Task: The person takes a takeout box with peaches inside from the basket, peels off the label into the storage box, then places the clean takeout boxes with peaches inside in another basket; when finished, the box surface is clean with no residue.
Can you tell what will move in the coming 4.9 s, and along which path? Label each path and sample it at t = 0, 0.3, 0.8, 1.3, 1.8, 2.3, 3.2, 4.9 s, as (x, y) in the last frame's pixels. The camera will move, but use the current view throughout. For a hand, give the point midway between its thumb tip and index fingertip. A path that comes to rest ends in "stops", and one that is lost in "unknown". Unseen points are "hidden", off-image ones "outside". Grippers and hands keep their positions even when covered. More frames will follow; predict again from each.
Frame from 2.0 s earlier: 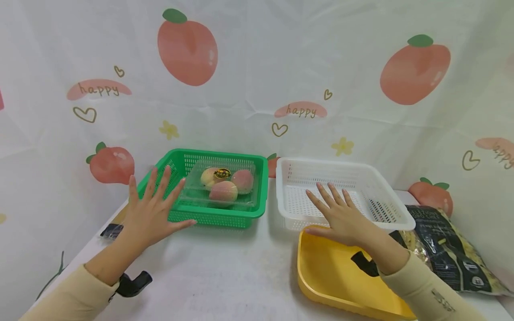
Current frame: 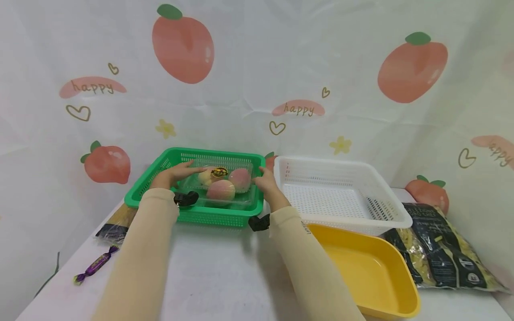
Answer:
clear plastic takeout box of peaches: (218, 183) (218, 183) (218, 183) (218, 183) (217, 183) (215, 177) (205, 166) (199, 192)
black and gold sticker label: (219, 172) (219, 172) (219, 172) (219, 172) (219, 172) (218, 169) (205, 155) (197, 186)
left hand: (195, 164) (192, 168) (191, 170) (191, 171) (190, 169) (185, 161) (164, 152) (136, 184)

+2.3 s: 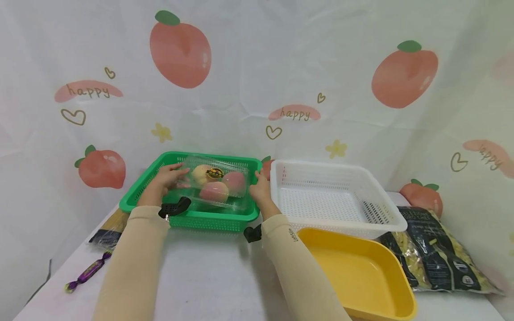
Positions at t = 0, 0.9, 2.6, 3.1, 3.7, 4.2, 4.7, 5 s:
clear plastic takeout box of peaches: (212, 181) (202, 170) (196, 195) (185, 219) (167, 252) (167, 267) (180, 273) (182, 275)
black and gold sticker label: (214, 173) (202, 159) (194, 189) (182, 213) (170, 241) (170, 252) (184, 259) (186, 261)
left hand: (182, 165) (160, 156) (132, 187) (117, 212) (107, 238) (114, 245) (133, 247) (138, 248)

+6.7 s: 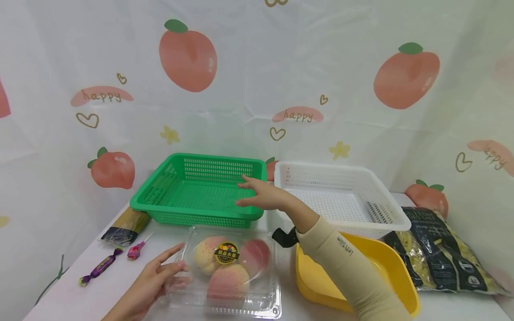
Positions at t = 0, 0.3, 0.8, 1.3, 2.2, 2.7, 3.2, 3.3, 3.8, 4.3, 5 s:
clear plastic takeout box of peaches: (224, 269) (231, 269) (242, 268) stops
black and gold sticker label: (226, 253) (233, 252) (243, 253) stops
left hand: (178, 254) (184, 255) (195, 258) (206, 240) (220, 235) (220, 235) unknown
right hand: (233, 196) (239, 207) (243, 224) (239, 237) (236, 242) (232, 241) (231, 241) (231, 242) (229, 241) (231, 247) (234, 248)

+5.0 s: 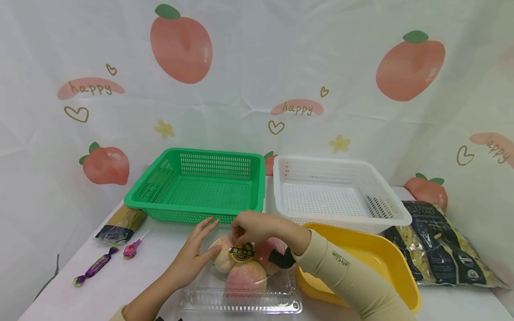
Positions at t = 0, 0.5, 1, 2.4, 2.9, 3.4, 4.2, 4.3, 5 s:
black and gold sticker label: (242, 251) (242, 251) (242, 251) (241, 250) (242, 251) (243, 251) (250, 250) (255, 238) (284, 230)
right hand: (233, 247) (233, 246) (233, 246) (238, 245) (239, 246) (243, 247) (254, 244) (257, 237) (285, 228)

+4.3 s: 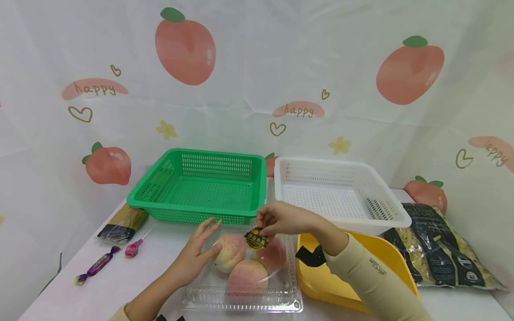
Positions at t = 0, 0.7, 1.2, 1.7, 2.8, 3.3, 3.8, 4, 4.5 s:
black and gold sticker label: (257, 238) (285, 230) (305, 237) (322, 246) (343, 263) (348, 267) stops
right hand: (259, 237) (286, 228) (306, 235) (321, 242) (340, 257) (345, 262) (347, 264) stops

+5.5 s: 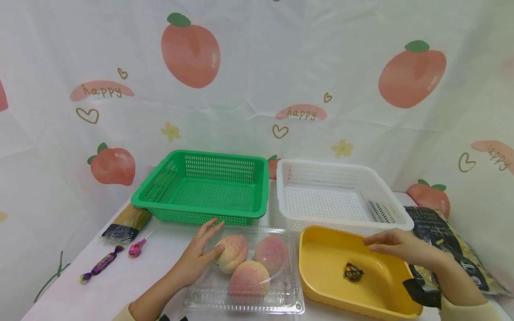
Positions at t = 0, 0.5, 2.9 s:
right hand: (366, 247) (379, 224) (386, 191)

